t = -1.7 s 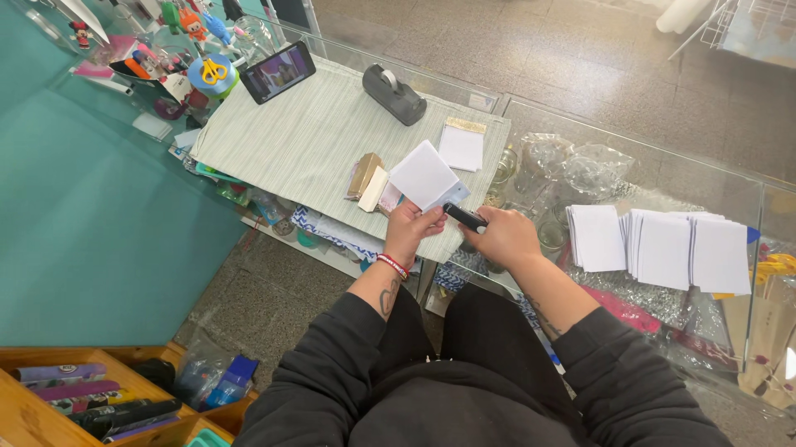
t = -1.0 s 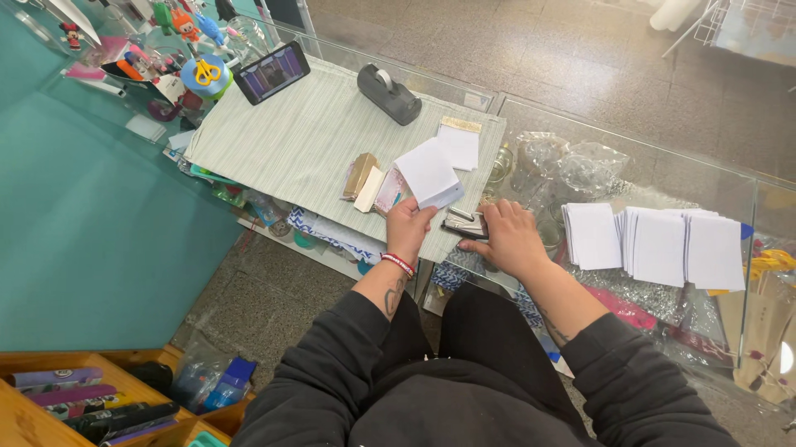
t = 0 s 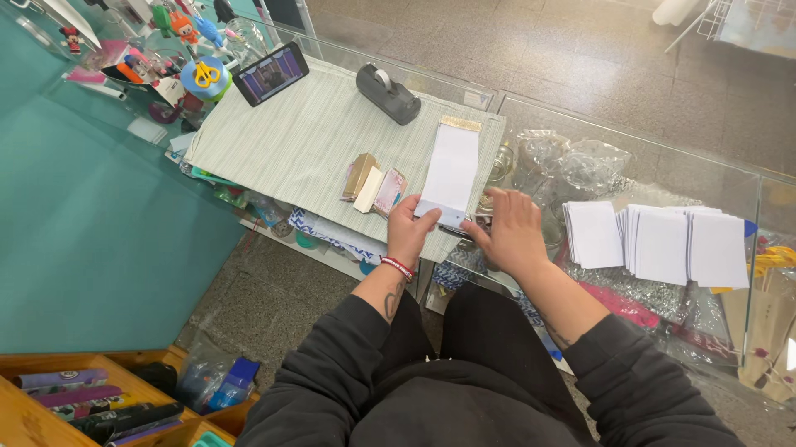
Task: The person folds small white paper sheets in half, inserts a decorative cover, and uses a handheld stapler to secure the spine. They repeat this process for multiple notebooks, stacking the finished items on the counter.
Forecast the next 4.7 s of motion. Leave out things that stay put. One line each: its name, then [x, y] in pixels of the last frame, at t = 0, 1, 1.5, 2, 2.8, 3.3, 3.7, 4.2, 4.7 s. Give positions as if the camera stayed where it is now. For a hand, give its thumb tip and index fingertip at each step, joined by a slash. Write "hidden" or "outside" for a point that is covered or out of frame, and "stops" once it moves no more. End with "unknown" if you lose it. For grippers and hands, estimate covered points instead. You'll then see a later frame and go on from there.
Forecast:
small white notebook with blue cover strip: [445, 194] [475, 132] [458, 141] stops
left hand: [439, 210]/[434, 199] [439, 209]/[417, 178] [439, 213]/[431, 186] [438, 213]/[442, 201] [449, 226]/[454, 222] stops
right hand: [463, 226]/[489, 194] [485, 140]/[489, 138] [467, 153]/[476, 149] [467, 157]/[481, 148] [576, 270]/[581, 231] [593, 262]/[582, 233] [578, 262]/[580, 232] [587, 252]/[578, 229] [603, 243]/[593, 212]

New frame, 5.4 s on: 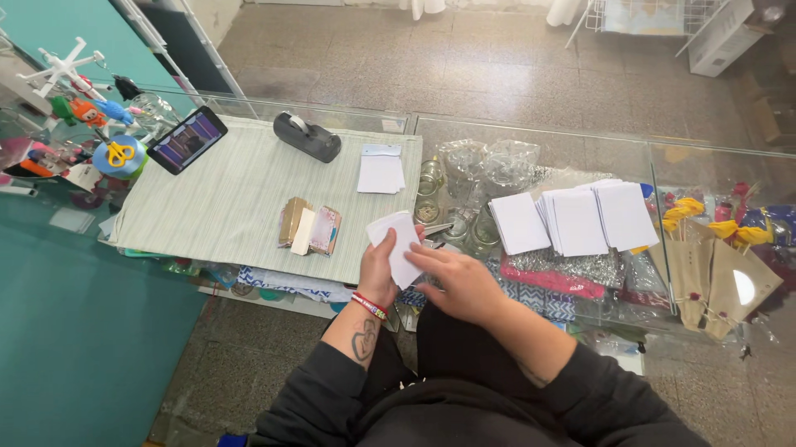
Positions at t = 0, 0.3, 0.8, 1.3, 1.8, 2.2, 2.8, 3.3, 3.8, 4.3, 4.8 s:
thin batch of white paper sheets: [519, 223] [519, 223] [519, 223] [519, 223] [519, 223] [519, 223] [519, 223] [519, 223] [519, 223] [510, 230] [434, 250]
right hand: [421, 286]/[408, 257] [509, 239]/[497, 216] [514, 221]/[502, 202] [514, 224]/[508, 206] [511, 221]/[505, 202] [509, 224]/[499, 199] [508, 225]/[497, 199] [509, 225]/[497, 202] [509, 222]/[497, 200] [511, 224]/[506, 204] [451, 224]/[439, 221]

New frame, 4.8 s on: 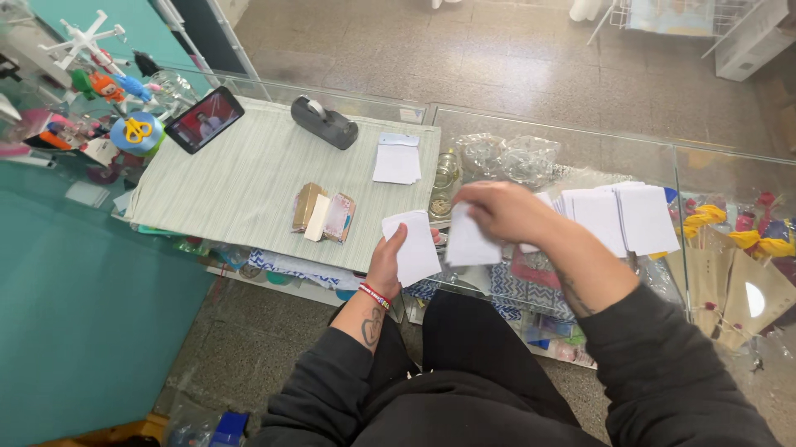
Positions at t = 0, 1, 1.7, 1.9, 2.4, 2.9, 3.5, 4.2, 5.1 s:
bundle of small white paper sheets: [412, 246] [368, 231] [387, 220] [392, 223] [398, 224] [394, 224] stops
left hand: [403, 223]/[425, 222] [368, 217]/[372, 209] [404, 231]/[389, 213] [409, 234]/[395, 214] [402, 232]/[387, 214] [387, 234]/[374, 217] stops
right hand: [470, 216]/[457, 212] [434, 233]/[428, 198] [402, 243]/[404, 201] [408, 244]/[409, 203] [413, 232]/[420, 229] [410, 232]/[413, 231] [410, 234]/[416, 238] stops

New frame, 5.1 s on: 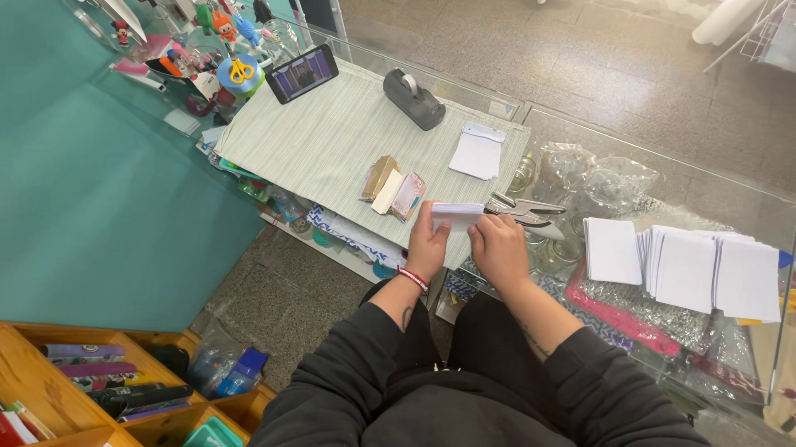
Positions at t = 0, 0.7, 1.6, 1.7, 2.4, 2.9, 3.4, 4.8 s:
pink patterned folded cover strip: [408, 195] [413, 188] [401, 171] [404, 166] [457, 196] [460, 196] [461, 201] [445, 210]
left hand: [446, 222]/[444, 208] [423, 201]/[414, 171] [400, 178]/[393, 166] [397, 172]/[394, 159] [446, 187]/[455, 181] [452, 193]/[460, 182] [458, 209]/[459, 195] [446, 212]/[450, 198]
right hand: [471, 229]/[478, 237] [482, 223]/[488, 232] [479, 224]/[478, 220] [479, 224]/[478, 220] [477, 225]/[477, 221] [479, 225]/[478, 217] [480, 225]/[476, 215] [489, 224]/[491, 209]

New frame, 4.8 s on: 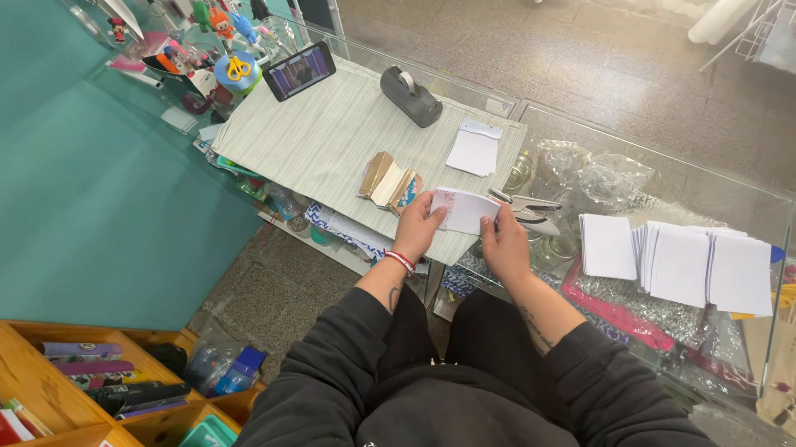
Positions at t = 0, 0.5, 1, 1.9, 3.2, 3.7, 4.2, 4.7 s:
black and metal plier stapler: [526, 211] [526, 211] [526, 211] [526, 211] [526, 211] [526, 211] [526, 211] [498, 214]
bundle of small white paper sheets: [468, 211] [468, 214] [467, 213] [502, 229] [465, 195] [469, 197] [457, 187] [450, 183]
pink patterned folded cover strip: [443, 207] [442, 211] [438, 209] [472, 228] [468, 221] [471, 220] [467, 213] [463, 208]
left hand: [444, 209]/[447, 195] [442, 207]/[446, 195] [441, 205]/[442, 193] [479, 222]/[489, 216] [465, 223]/[459, 213] [465, 219]/[463, 211] [456, 212]/[453, 205] [450, 207]/[448, 198]
right hand: [486, 221]/[489, 206] [487, 223]/[490, 199] [492, 222]/[501, 199] [450, 251]/[471, 203] [482, 216]/[474, 229] [487, 216]/[477, 224] [503, 220]/[524, 192] [500, 225]/[523, 197]

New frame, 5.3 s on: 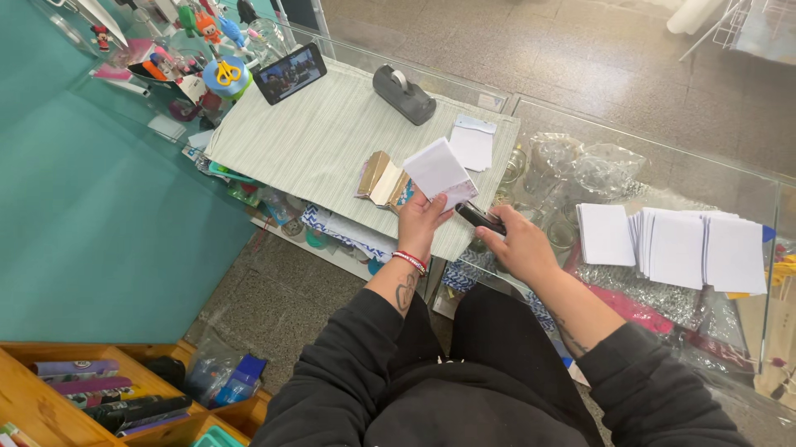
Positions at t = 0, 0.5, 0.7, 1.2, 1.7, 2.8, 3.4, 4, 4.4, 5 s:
bundle of small white paper sheets: [437, 170] [435, 170] [433, 170] [430, 171] [438, 166] [426, 173] [447, 177] [449, 192] [461, 177] [469, 142]
pink patterned folded cover strip: [456, 194] [459, 192] [458, 191] [456, 190] [462, 188] [450, 191] [454, 203] [439, 197] [453, 170] [479, 118]
left hand: [445, 193]/[443, 184] [447, 197]/[444, 190] [446, 198]/[444, 190] [445, 198]/[441, 190] [452, 199]/[447, 193] [446, 198]/[440, 195] [452, 206]/[441, 197] [447, 202]/[442, 191] [445, 196]/[424, 172] [454, 204]/[454, 188]
right hand: [477, 233]/[490, 218] [463, 227]/[478, 217] [470, 231]/[478, 221] [463, 221]/[479, 224] [464, 221]/[481, 226] [475, 233]/[489, 208] [478, 238]/[490, 201] [477, 198]/[449, 168] [475, 158]/[475, 162] [487, 139]/[495, 139]

